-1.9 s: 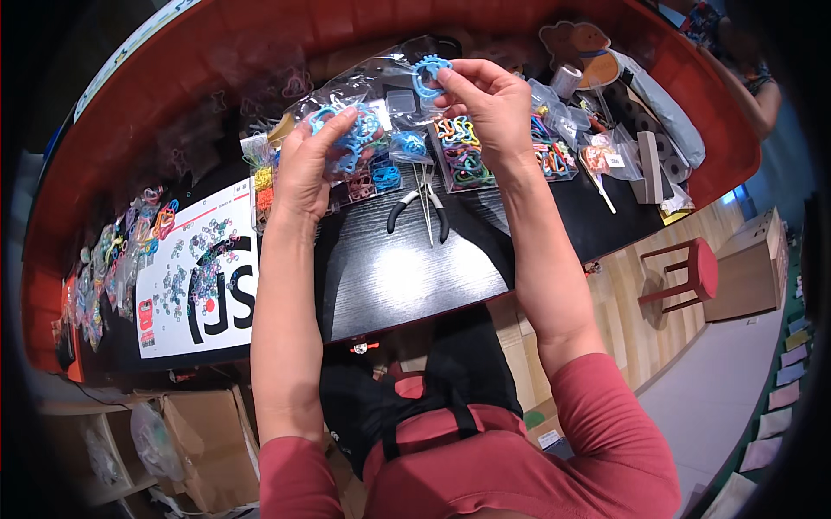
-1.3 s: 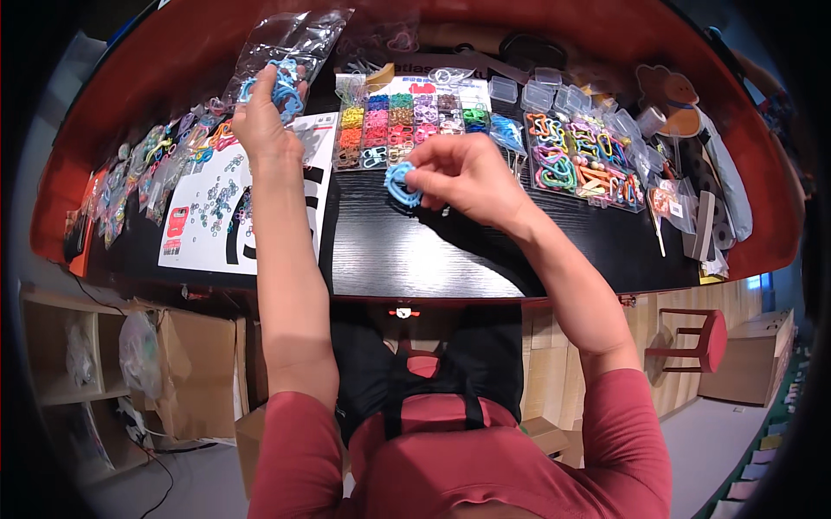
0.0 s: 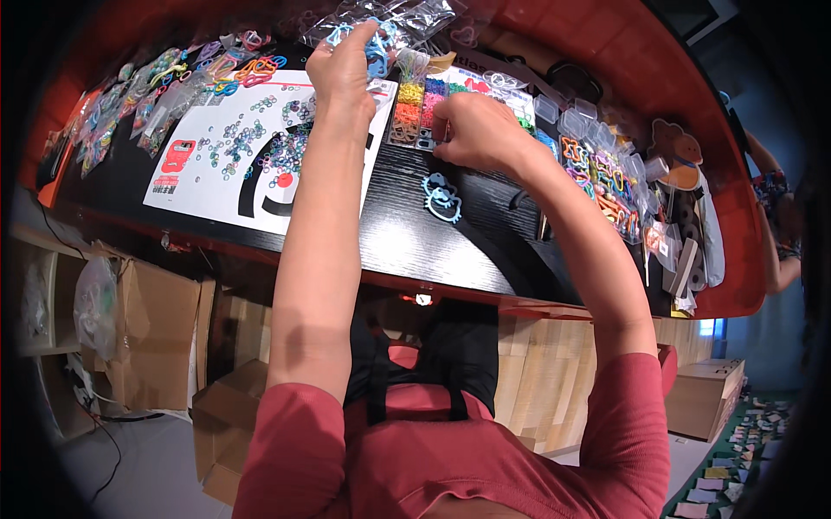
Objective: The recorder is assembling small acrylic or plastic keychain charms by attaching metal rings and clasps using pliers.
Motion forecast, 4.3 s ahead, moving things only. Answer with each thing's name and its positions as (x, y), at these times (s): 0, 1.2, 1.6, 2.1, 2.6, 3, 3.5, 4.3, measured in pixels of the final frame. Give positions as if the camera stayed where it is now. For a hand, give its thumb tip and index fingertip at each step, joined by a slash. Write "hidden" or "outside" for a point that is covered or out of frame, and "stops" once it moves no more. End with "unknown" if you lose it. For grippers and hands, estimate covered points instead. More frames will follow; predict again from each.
clear plastic bag of blue charms: (377, 32) (378, 34) (376, 30) (419, 17) (346, 5) (356, 32) stops
curved metal tweezers: (541, 223) (541, 223) (541, 223) (541, 223) (541, 223) (541, 223) (548, 189) (463, 136)
left hand: (372, 22)/(365, 27) (369, 27)/(360, 29) (362, 21)/(359, 25) (390, 21)/(371, 13) outside (344, 20)/outside (431, 178)/(427, 163) (432, 215)/(433, 195)
right hand: (443, 149)/(444, 135) (439, 150)/(444, 136) (443, 149)/(445, 138) (514, 205)/(515, 205) (537, 257)/(541, 256) (533, 253)/(538, 254) (543, 202)/(557, 211) (476, 142)/(485, 136)

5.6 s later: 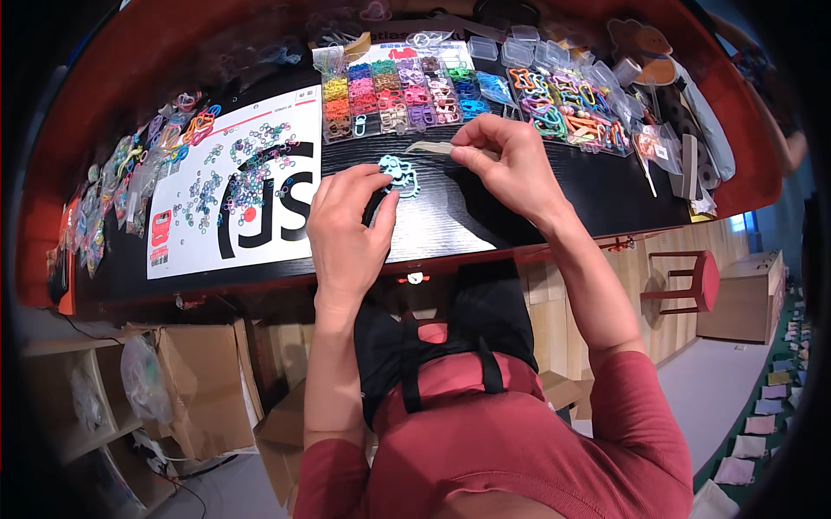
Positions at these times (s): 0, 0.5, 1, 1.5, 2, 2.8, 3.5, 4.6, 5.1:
curved metal tweezers: (444, 149) (388, 111) (385, 110) (467, 147) (487, 140) (450, 70) (458, 66) (479, 170) (482, 178)
small light blue clasp: (360, 125) (359, 126) (360, 123) (426, 154) (450, 184) stops
right hand: (456, 153)/(458, 147) (400, 110)/(405, 103) (400, 106)/(402, 102) (479, 152)/(483, 147) (501, 149)/(502, 137) (463, 70)/(459, 67) (473, 68)/(471, 65) (503, 171)/(502, 164) (495, 180)/(495, 170)

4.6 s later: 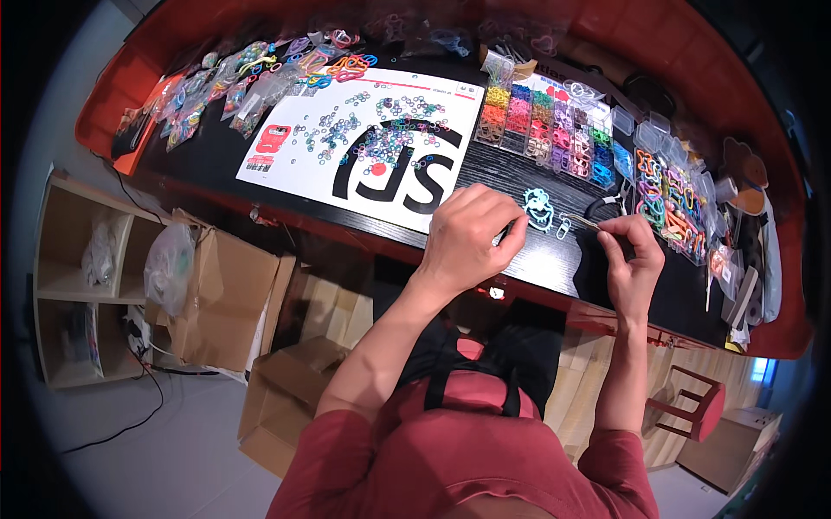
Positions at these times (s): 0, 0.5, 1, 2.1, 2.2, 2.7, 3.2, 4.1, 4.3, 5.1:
light blue cat-shaped charm: (536, 202) (536, 202) (530, 199) (500, 184) (504, 187) (501, 180) stops
curved metal tweezers: (591, 224) (597, 233) (613, 237) (634, 265) (590, 254) (612, 235) (611, 234) (597, 226) stops
left hand: (517, 217)/(517, 218) (511, 214)/(513, 209) (518, 230)/(527, 210) (484, 183)/(478, 189) (485, 186)/(478, 190) (546, 226)/(549, 213) (547, 213)/(548, 207) (553, 205)/(560, 198) (558, 210)/(560, 202) (560, 209)/(561, 200)
right hand: (605, 233)/(608, 227) (596, 239)/(600, 230) (605, 245)/(611, 235) (545, 204)/(551, 201) (565, 209)/(569, 204) (585, 236)/(590, 235) (584, 239)/(589, 237) (598, 241)/(602, 236) (603, 238)/(604, 229) (591, 241)/(594, 233)

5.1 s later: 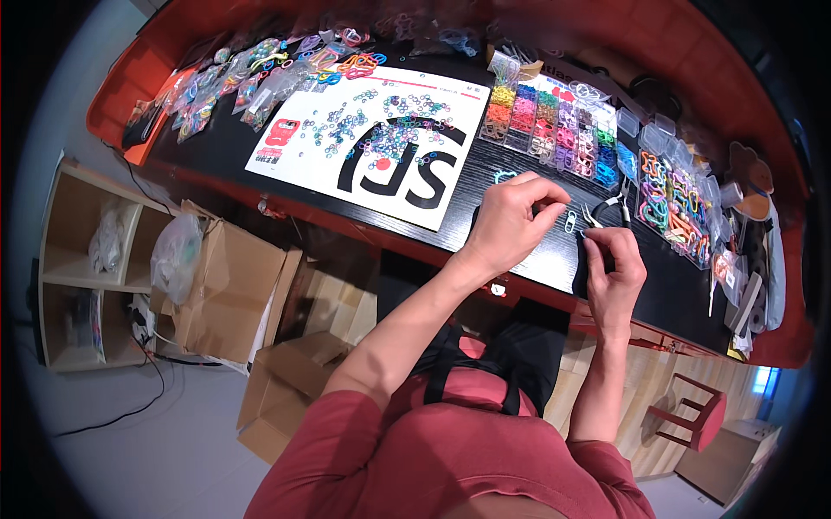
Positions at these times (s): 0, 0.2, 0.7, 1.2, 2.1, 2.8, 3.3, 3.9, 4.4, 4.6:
curved metal tweezers: (592, 222) (593, 222) (594, 221) (592, 221) (631, 260) stops
small metal jump ring: hidden hidden hidden hidden (555, 202) (556, 204) (555, 202) (597, 221) (579, 215) (575, 215)
left hand: (562, 208)/(563, 200) (561, 205)/(564, 195) (560, 202)/(560, 196) (562, 201)/(564, 192) (546, 196)/(547, 186) (549, 199)/(549, 190) (548, 195)/(548, 186) (534, 220)/(536, 193) (534, 174)/(541, 181) (549, 193)/(556, 198)
right hand: (593, 241)/(595, 233) (599, 239)/(602, 232) (602, 238)/(604, 233) (604, 237)/(605, 228) (567, 208)/(566, 201) (570, 206)/(575, 197) (565, 209)/(574, 206) (603, 227)/(608, 225) (588, 223)/(592, 219) (583, 223)/(587, 216)

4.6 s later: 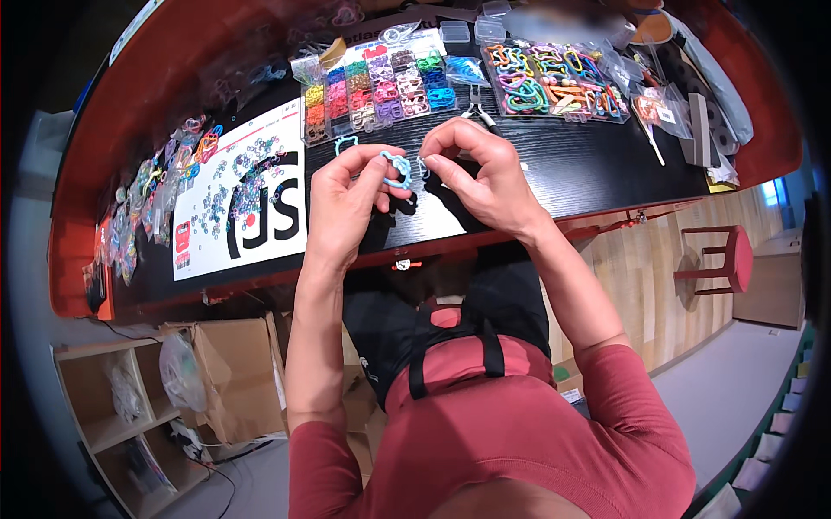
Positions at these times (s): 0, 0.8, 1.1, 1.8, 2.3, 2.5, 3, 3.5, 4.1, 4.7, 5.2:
light blue cat-shaped charm: (396, 170) (412, 179) (414, 179) (403, 172) (396, 191) (395, 185) (402, 182) (396, 182) (399, 170) (402, 172) (407, 171)
left hand: (384, 156)/(400, 153) (404, 159)/(413, 164) (409, 160)/(415, 166) (415, 161)/(414, 159) (404, 175)/(405, 158) (405, 175)/(401, 154) (420, 175)/(411, 147) (406, 178)/(397, 160) (412, 169)/(413, 145) (412, 180)/(419, 152) (421, 175)/(424, 157)
right hand: (433, 162)/(435, 152) (436, 173)/(437, 163) (435, 172)/(438, 162) (431, 169)/(436, 160) (420, 179)/(423, 170) (419, 180)/(425, 170) (430, 170)/(435, 159) (431, 179)/(437, 167) stops

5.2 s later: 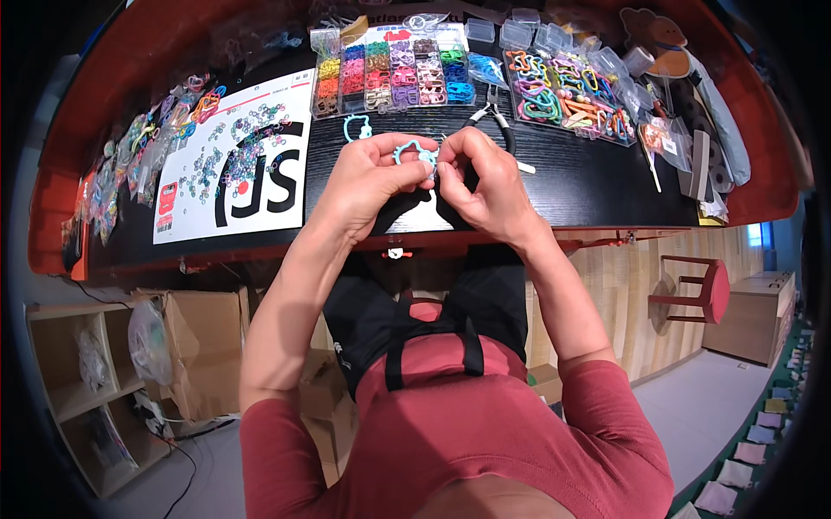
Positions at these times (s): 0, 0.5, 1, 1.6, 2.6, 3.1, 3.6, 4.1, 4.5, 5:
light blue cat-shaped charm: (415, 158) (412, 160) (411, 163) (407, 157) (403, 166) (405, 164) (410, 175) (403, 173) (422, 187) (413, 179)
left hand: (429, 165)/(433, 147) (432, 166)/(434, 151) (430, 169)/(434, 155) (422, 162)/(426, 145) (423, 171)/(429, 158) (422, 162)/(414, 147) (420, 174)/(413, 160) (417, 179)/(414, 161) (416, 201)/(414, 157) (417, 165)/(428, 160)
right hand: (441, 167)/(450, 157) (438, 171)/(447, 160) (437, 174)/(447, 162) (438, 165)/(441, 159) (434, 169)/(443, 161) (435, 165)/(436, 153) (437, 166)/(434, 165) (436, 172)/(440, 167) (437, 166)/(442, 157) (436, 166)/(443, 158)

